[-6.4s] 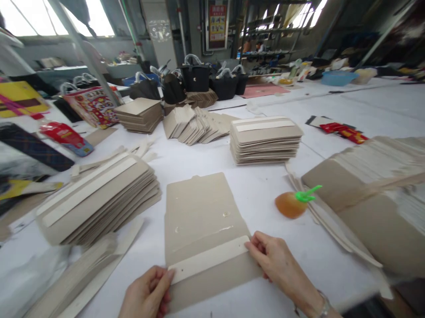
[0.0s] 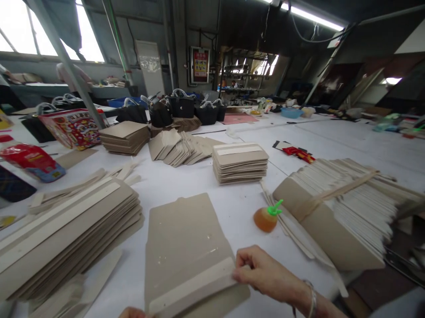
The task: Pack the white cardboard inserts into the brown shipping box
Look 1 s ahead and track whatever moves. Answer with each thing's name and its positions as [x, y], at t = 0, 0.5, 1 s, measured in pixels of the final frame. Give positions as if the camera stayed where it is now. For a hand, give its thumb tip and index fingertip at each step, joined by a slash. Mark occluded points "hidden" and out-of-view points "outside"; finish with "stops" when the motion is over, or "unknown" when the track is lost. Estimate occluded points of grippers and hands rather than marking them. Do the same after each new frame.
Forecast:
narrow white cardboard strip: [191, 286] [189, 271] [192, 263]
right hand: [237, 277]/[242, 278] [225, 246]/[230, 252] [222, 245]/[232, 257]

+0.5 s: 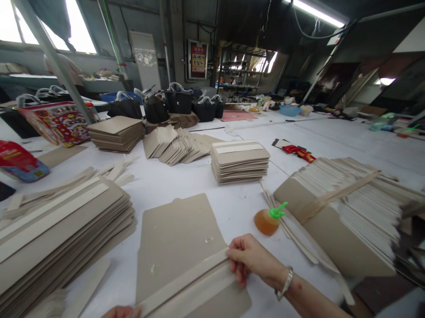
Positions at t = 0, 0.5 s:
narrow white cardboard strip: [185, 282] [188, 273]

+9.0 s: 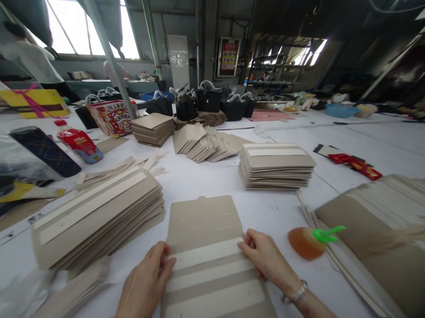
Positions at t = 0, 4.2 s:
wide white cardboard strip: [205, 254] [221, 261]

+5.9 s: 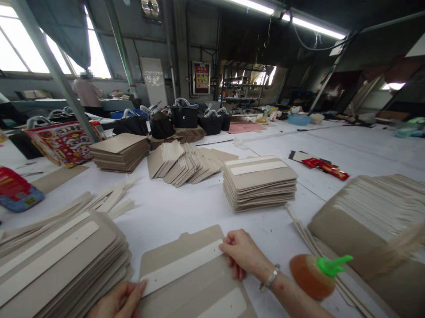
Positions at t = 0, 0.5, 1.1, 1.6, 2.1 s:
wide white cardboard strip: [183, 266] [189, 264] [193, 262] stops

